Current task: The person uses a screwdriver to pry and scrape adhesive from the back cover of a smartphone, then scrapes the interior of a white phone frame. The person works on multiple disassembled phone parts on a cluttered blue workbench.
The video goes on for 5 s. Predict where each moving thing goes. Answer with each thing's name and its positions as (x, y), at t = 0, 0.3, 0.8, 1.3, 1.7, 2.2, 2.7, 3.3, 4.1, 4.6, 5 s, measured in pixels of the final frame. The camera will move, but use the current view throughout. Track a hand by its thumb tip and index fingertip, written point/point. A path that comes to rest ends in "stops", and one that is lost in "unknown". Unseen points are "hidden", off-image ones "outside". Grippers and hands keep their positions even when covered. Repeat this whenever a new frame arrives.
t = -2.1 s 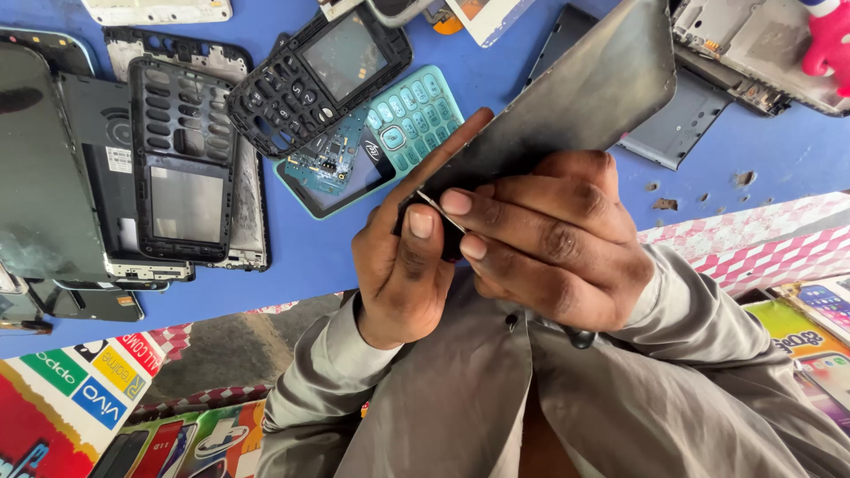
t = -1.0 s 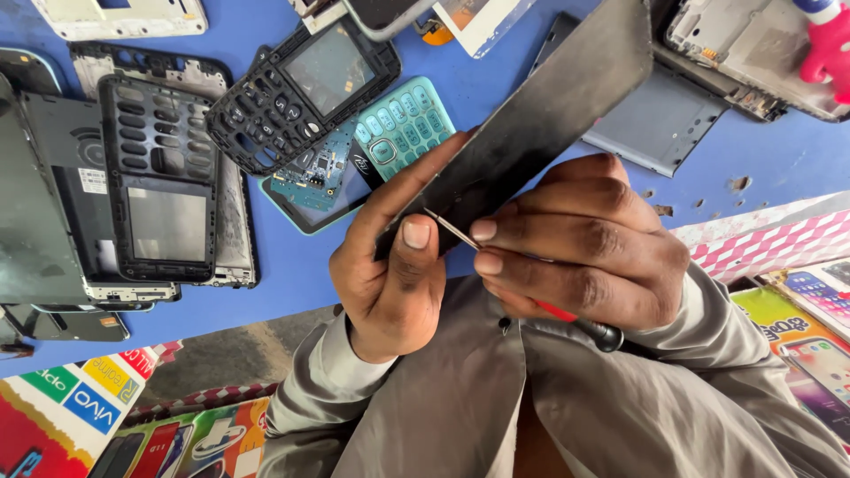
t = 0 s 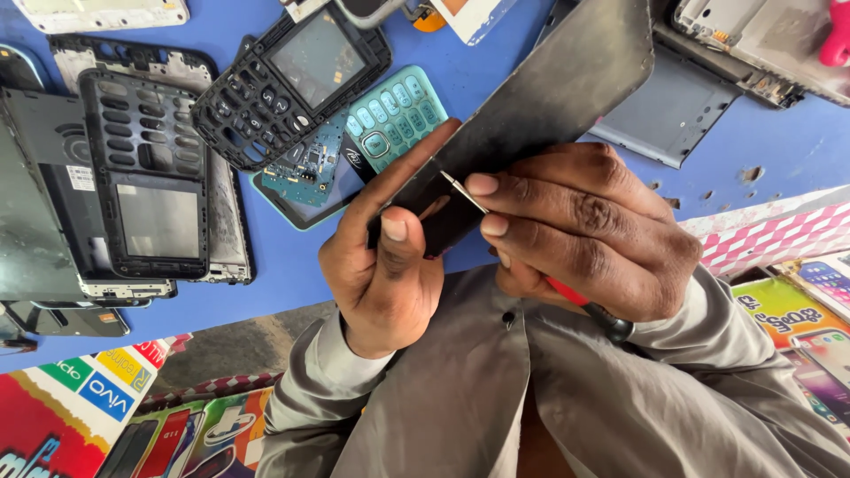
black flat phone panel: (525, 119) (506, 127) (532, 128) (526, 127) (509, 135) (504, 128) (504, 127) (500, 117) (566, 251) (802, 199) outside
red and black screwdriver: (551, 276) (590, 239) (559, 273) (581, 248) (655, 195) (677, 214) (665, 231) (738, 285) outside outside outside
left hand: (394, 220)/(436, 149) (391, 230)/(428, 151) (398, 229)/(432, 153) (402, 223)/(434, 153) (404, 227)/(436, 155) (391, 212)/(417, 148) (386, 215)/(409, 148) (375, 221)/(399, 147) (473, 255)/(491, 222) (587, 323)/(623, 239) (585, 314)/(602, 254)
right hand: (497, 202)/(507, 214) (538, 172)/(552, 168) (498, 220)/(518, 217) (536, 176)/(542, 185) (594, 137)/(615, 114) (648, 196)/(657, 144) (617, 209)/(643, 166) (738, 266)/(676, 209) outside outside outside

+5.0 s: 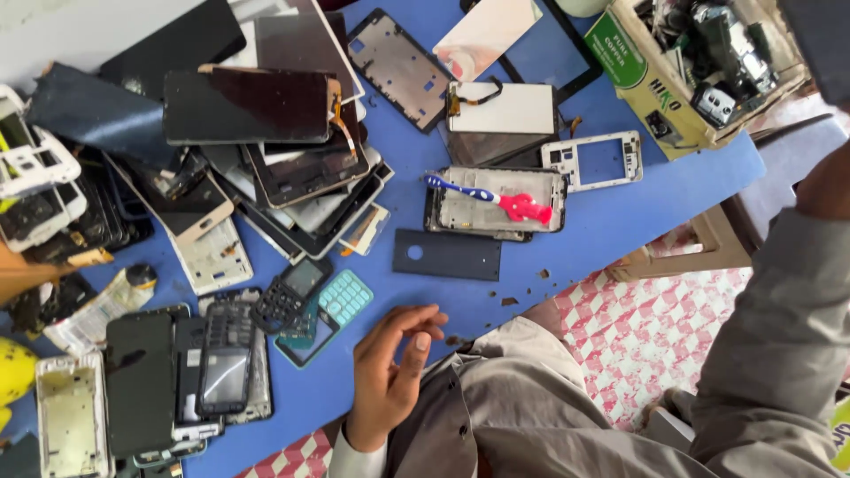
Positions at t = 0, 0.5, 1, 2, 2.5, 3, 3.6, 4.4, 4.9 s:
black flat phone panel: (821, 42) (755, 32) hidden hidden hidden hidden hidden hidden hidden
red and black screwdriver: (729, 183) (821, 86) (781, 65) (772, 68) hidden hidden (490, 224) (505, 303) (586, 239)
pink and blue toothbrush: (490, 198) (490, 198) (490, 198) (490, 198) (490, 198) (490, 198) (479, 195) (486, 274) (556, 207)
left hand: (425, 333)/(430, 309) (418, 332)/(428, 313) (411, 329)/(422, 309) (413, 328)/(424, 308) (410, 323)/(421, 304) (414, 324)/(423, 304) (370, 309)/(344, 285) (356, 311)/(327, 294) (438, 242)/(402, 213)
right hand: (831, 96)/(817, 105) (812, 58)/(814, 44) (731, 73)/(764, 47) (730, 84)/(748, 65) (680, 129)/(700, 106) unknown

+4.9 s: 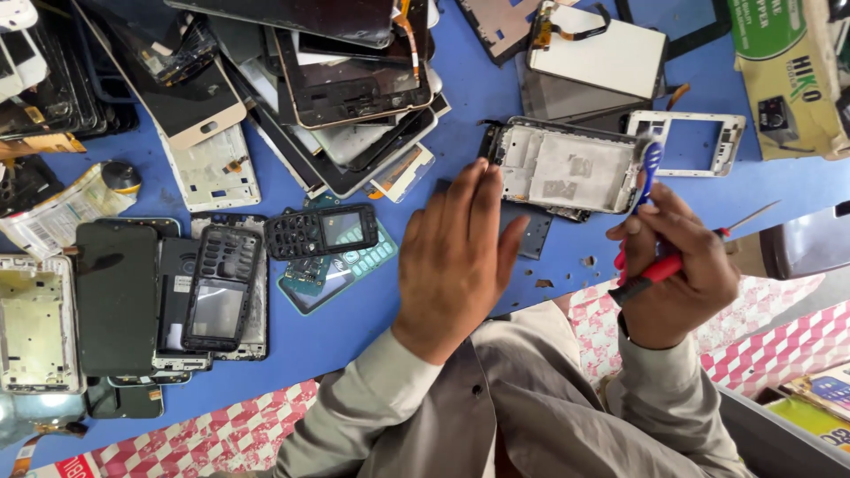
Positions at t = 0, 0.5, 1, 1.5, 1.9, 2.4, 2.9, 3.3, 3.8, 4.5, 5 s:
red and black screwdriver: (684, 255) (669, 242) (609, 277) (506, 278) (487, 266) (481, 268) (503, 256) (538, 258) (534, 239) (602, 254) (520, 277)
pink and blue toothbrush: (640, 206) (634, 205) (566, 240) (468, 248) (456, 249) (436, 255) (461, 238) (495, 234) (495, 210) (539, 158) (539, 158)
white phone frame with black rim: (568, 167) (568, 177) (498, 222) (444, 205) (430, 209) (436, 211) (421, 211) (410, 190) (415, 193) (419, 193) (437, 218)
left hand: (517, 217)/(487, 170) (510, 191)/(500, 124) (432, 257)/(438, 205) (373, 248)/(390, 221) (360, 252)/(377, 231) (364, 254)/(371, 235) (346, 252)/(353, 232) (334, 246)/(345, 225) (353, 249)/(354, 216) (377, 252)/(369, 215) (403, 243)/(386, 212)
right hand: (638, 217)/(646, 219) (631, 214)/(637, 206) (557, 250)/(564, 247) (468, 262)/(453, 259) (454, 247)/(434, 248) (446, 258)/(432, 248) (456, 240)/(444, 241) (470, 252)/(482, 227) (484, 207)/(492, 197) (530, 228)/(521, 185) (482, 262)/(489, 248)

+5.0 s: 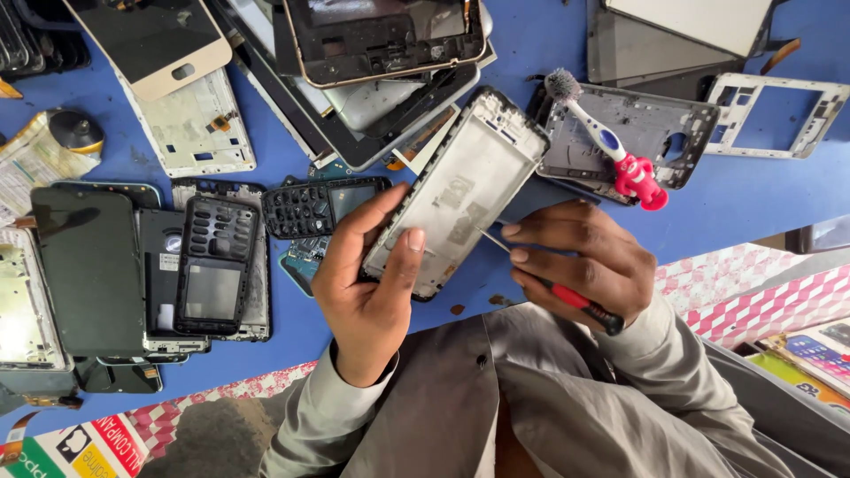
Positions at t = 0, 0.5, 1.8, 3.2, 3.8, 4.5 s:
red and black screwdriver: (558, 288) (557, 288) (541, 292) (550, 289) (547, 285) (545, 279)
right hand: (510, 262)/(524, 250) (508, 258)/(518, 268) (499, 263)/(507, 269) (498, 259)/(517, 268) (504, 264)/(514, 267) (500, 257)/(509, 262)

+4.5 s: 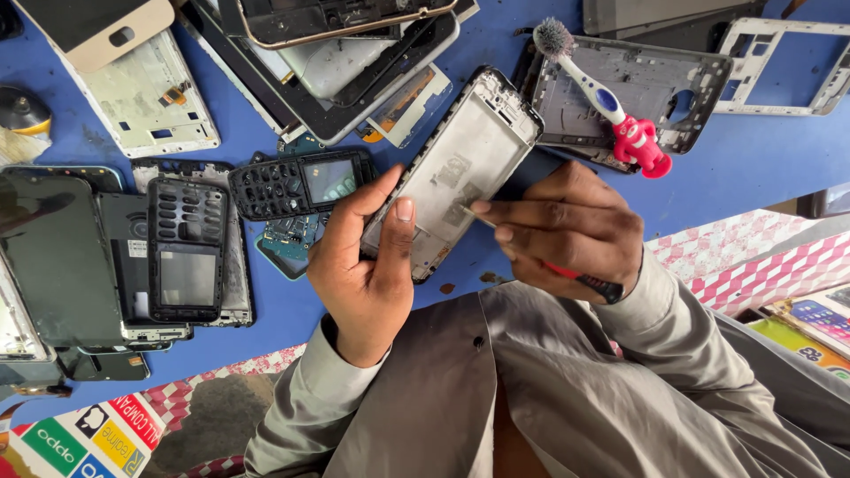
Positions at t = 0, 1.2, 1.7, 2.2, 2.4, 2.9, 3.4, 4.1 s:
red and black screwdriver: (547, 260) (532, 268) (547, 265) (547, 249) (546, 252) (565, 250) (565, 250) (562, 260)
right hand: (498, 235)/(508, 243) (488, 234)/(499, 236) (493, 225)/(522, 241) (501, 231)/(509, 233) (499, 234)/(509, 235) (531, 217)/(542, 220) (525, 213)/(532, 221) (519, 230)/(524, 232)

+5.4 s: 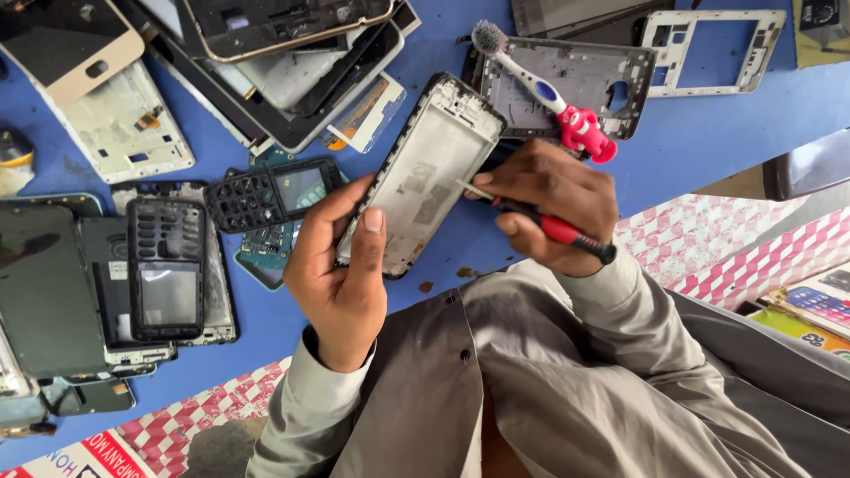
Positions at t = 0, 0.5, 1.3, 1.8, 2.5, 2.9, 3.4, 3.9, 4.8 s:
red and black screwdriver: (542, 223) (519, 244) (490, 245) stops
white phone frame with black rim: (420, 177) (436, 186) (427, 192) (431, 184) (436, 183) (432, 186) (431, 186) stops
left hand: (373, 213)/(365, 185) (395, 209)/(381, 180) (396, 214)/(382, 190) (397, 209)/(386, 187) (399, 210)/(389, 189) (397, 210)/(388, 193) (397, 211)/(387, 194) (395, 215)/(385, 196) (391, 213)/(383, 201)
right hand: (492, 221)/(487, 182) (468, 257)/(468, 206) (447, 243)/(446, 210) (449, 236)/(447, 206) (449, 239)/(446, 207) (449, 235)/(445, 205) (447, 236)/(442, 207) (449, 232)/(440, 206) (446, 239)/(441, 209)

